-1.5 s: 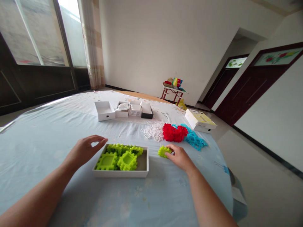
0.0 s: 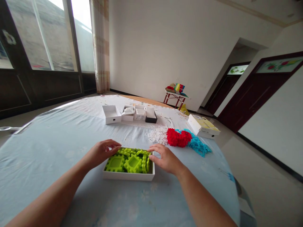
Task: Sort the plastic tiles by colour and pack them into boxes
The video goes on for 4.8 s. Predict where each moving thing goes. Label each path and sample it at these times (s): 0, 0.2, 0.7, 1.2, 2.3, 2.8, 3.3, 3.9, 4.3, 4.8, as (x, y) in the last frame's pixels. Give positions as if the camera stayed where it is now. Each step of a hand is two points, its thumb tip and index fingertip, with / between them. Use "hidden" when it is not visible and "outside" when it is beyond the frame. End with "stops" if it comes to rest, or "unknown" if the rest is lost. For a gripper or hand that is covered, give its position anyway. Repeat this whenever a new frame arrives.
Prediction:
white iPhone box lid: (112, 114) (112, 114) (112, 114) (112, 114) (115, 113) (109, 116) (115, 114) (137, 134) (155, 143) (145, 143)
left hand: (121, 148)/(122, 148) (122, 148)/(125, 147) (123, 149)/(126, 149) (123, 149)/(126, 148) (111, 120)/(111, 116) (107, 123)/(104, 121) (106, 113)/(101, 116) (120, 152)/(117, 147) (137, 153)/(135, 144) (125, 139)/(127, 133)
right hand: (150, 157)/(147, 153) (144, 159)/(143, 149) (145, 160)/(142, 152) (147, 161)/(144, 153) (160, 151)/(158, 157) (160, 152)/(158, 158) (163, 152)/(160, 157) (165, 151)/(162, 150) (172, 152)/(169, 139) (166, 156)/(163, 142)

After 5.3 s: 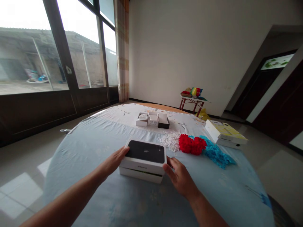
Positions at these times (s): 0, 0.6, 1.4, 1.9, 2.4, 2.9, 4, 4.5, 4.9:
white iPhone box lid: (144, 156) (143, 158) (143, 159) (143, 158) (144, 158) (144, 158) (143, 158) (148, 153) (149, 151)
left hand: (130, 147)/(135, 148) (129, 148)/(134, 152) (129, 148)/(132, 148) (129, 147)/(131, 146) (129, 147)/(131, 146) (129, 147)/(132, 146) (128, 150)/(132, 148) (136, 143)/(141, 144) (137, 138)/(143, 139)
right hand: (164, 166)/(161, 159) (163, 168)/(161, 163) (162, 168)/(161, 163) (165, 162)/(165, 154) (163, 159)/(160, 156) (164, 159)/(162, 154) (157, 184)/(167, 149) (159, 176)/(169, 148) (159, 174)/(172, 147)

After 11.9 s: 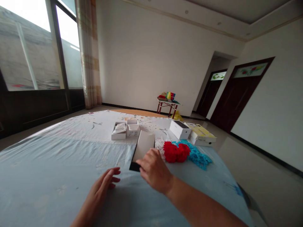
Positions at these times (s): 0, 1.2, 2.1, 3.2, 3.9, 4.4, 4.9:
shallow black box: (142, 153) (136, 196) (134, 189) (124, 192) (109, 192) (110, 193) (111, 195)
flat white box insert: (144, 145) (146, 167) (121, 158) stops
handful of white lattice tiles: hidden hidden hidden (151, 154) (151, 177) (155, 182) (156, 184)
left hand: (113, 171)/(121, 171) (122, 185)/(129, 178) (119, 180)/(125, 172) (110, 175)/(115, 172) (99, 171)/(104, 169) unknown
right hand: (141, 168)/(136, 163) (160, 147)/(161, 148) (147, 153)/(146, 149) (142, 151)/(147, 144) (142, 176)/(140, 166) (154, 172)/(151, 167) (154, 206)/(152, 173)

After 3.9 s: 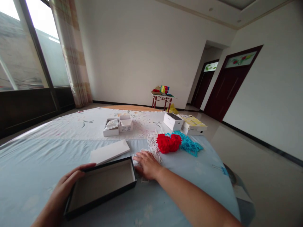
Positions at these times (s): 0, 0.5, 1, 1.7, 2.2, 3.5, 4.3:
shallow black box: (102, 187) (103, 188) (103, 189) (97, 186) (100, 189) (108, 182) (108, 182)
handful of white lattice tiles: (144, 168) (147, 172) (148, 174) (153, 167) (120, 154) (106, 183) (106, 183)
handful of white lattice tiles: hidden (141, 177) (141, 177) (141, 177) (141, 177) (150, 166) (149, 170)
right hand: (134, 168)/(133, 159) (146, 164)/(143, 159) (146, 193)/(144, 165) (151, 171)/(148, 166) (114, 163)/(112, 152) (148, 182)/(148, 158) (149, 183)/(144, 168)

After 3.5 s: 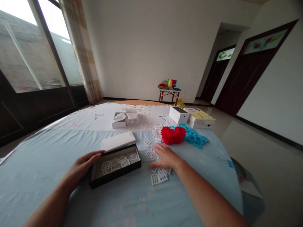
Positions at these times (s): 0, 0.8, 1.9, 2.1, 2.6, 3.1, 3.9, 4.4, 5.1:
handful of white lattice tiles: (153, 155) (152, 158) (124, 146) (122, 160) stops
handful of white lattice tiles: (160, 176) (160, 176) (160, 176) (160, 176) (160, 176) (164, 168) (164, 163) (153, 163) (151, 164)
right hand: (151, 168)/(151, 148) (152, 170)/(148, 157) (120, 150)/(119, 148) (121, 158)/(118, 147) (160, 179)/(157, 152) (154, 163)/(155, 149) (162, 165)/(164, 147) (148, 172)/(152, 154) (147, 174)/(148, 160)

